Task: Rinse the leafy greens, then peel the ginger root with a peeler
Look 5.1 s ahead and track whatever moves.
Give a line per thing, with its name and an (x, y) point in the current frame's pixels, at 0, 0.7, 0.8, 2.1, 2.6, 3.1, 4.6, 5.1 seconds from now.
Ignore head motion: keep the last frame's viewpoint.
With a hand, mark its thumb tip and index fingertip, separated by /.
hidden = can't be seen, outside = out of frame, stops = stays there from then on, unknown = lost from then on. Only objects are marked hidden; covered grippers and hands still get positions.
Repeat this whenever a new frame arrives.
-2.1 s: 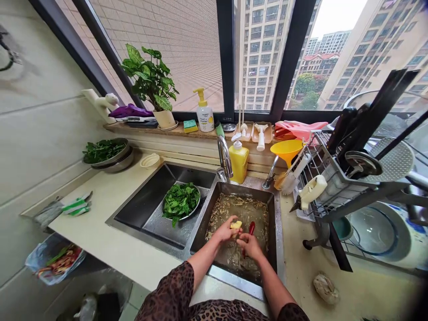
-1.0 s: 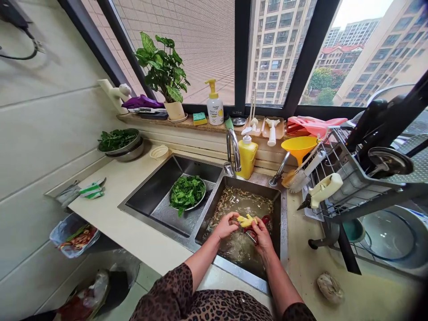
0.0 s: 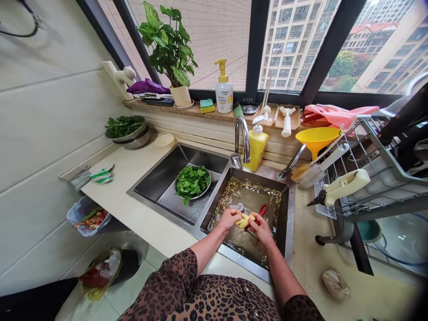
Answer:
right hand: (249, 219)/(249, 215) (250, 218)/(248, 216) (250, 218)/(248, 216) (245, 225)/(246, 218) (244, 227)/(246, 224) (249, 233)/(253, 234) (249, 219)/(248, 213) (250, 219)/(248, 214)

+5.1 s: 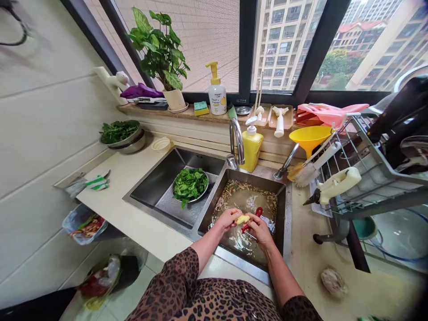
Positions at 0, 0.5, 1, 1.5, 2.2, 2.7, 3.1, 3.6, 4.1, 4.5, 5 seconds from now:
left hand: (244, 212)/(243, 217) (241, 223)/(238, 220) (244, 222)/(242, 212) (242, 218)/(239, 218) (243, 218)/(242, 217) (242, 219)/(242, 218) (242, 218)/(243, 217) (244, 225)/(243, 222) (242, 215)/(242, 209) (242, 216)/(244, 209) (240, 219)/(244, 214)
right hand: (247, 221)/(246, 215) (251, 231)/(247, 227) (248, 217)/(246, 215) (247, 218)/(246, 215) (247, 220)/(247, 216) (246, 222)/(246, 217) (246, 221)/(246, 216) (247, 227)/(249, 225) (248, 219)/(250, 209) (250, 216)/(248, 212) (250, 216)/(247, 216)

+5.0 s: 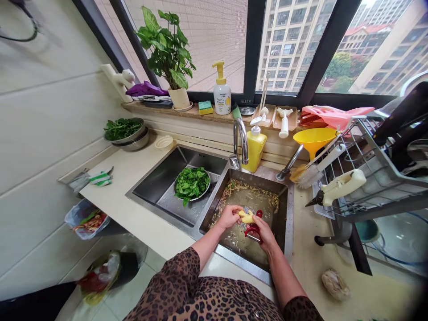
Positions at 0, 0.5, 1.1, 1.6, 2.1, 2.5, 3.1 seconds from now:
red-handled peeler: (255, 224) (253, 230) (253, 223) (262, 219) (261, 215) (268, 214) (270, 215)
right hand: (251, 216)/(249, 216) (251, 216)/(248, 219) (248, 217)/(246, 217) (248, 228)/(250, 225) (247, 222)/(248, 216) (251, 220)/(253, 213) (254, 218)/(258, 212)

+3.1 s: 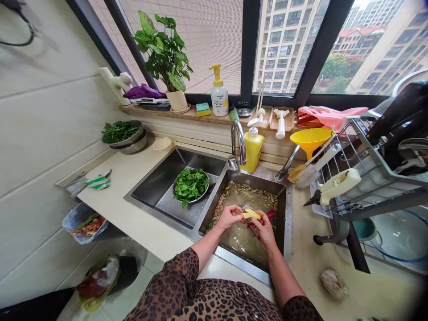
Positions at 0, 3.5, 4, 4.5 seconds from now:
red-handled peeler: (268, 216) (279, 221) (266, 215) (250, 216)
right hand: (253, 219)/(257, 213) (272, 225)/(273, 217) (256, 222)/(256, 215) (247, 222)/(247, 217)

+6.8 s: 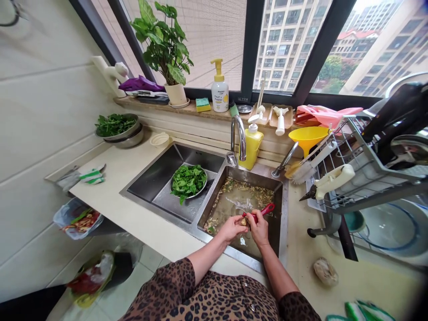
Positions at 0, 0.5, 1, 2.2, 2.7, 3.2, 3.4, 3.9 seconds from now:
left hand: (249, 230)/(249, 221) (247, 228)/(249, 223) (246, 228)/(249, 224) (247, 219)/(248, 220) (243, 219)/(240, 211) (244, 221)/(241, 219) (244, 220)/(238, 218) (242, 219)/(237, 214)

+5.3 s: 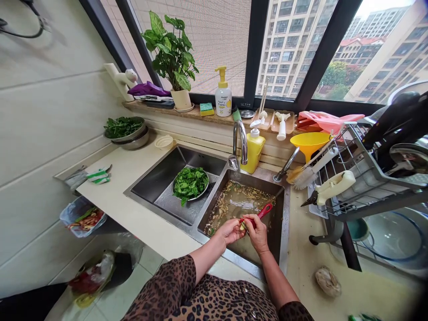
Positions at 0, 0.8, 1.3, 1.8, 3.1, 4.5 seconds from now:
red-handled peeler: (263, 212) (268, 214) (263, 213) (271, 218) (267, 209) (268, 221)
left hand: (243, 221)/(241, 223) (245, 231)/(247, 226) (245, 230)/(241, 226) (248, 228)/(242, 227) (239, 230)/(237, 221) (238, 221)/(239, 218)
right hand: (247, 220)/(245, 218) (250, 218)/(250, 219) (245, 221)/(245, 221) (254, 216)/(254, 220) (247, 215)/(248, 216) (247, 222)/(247, 222)

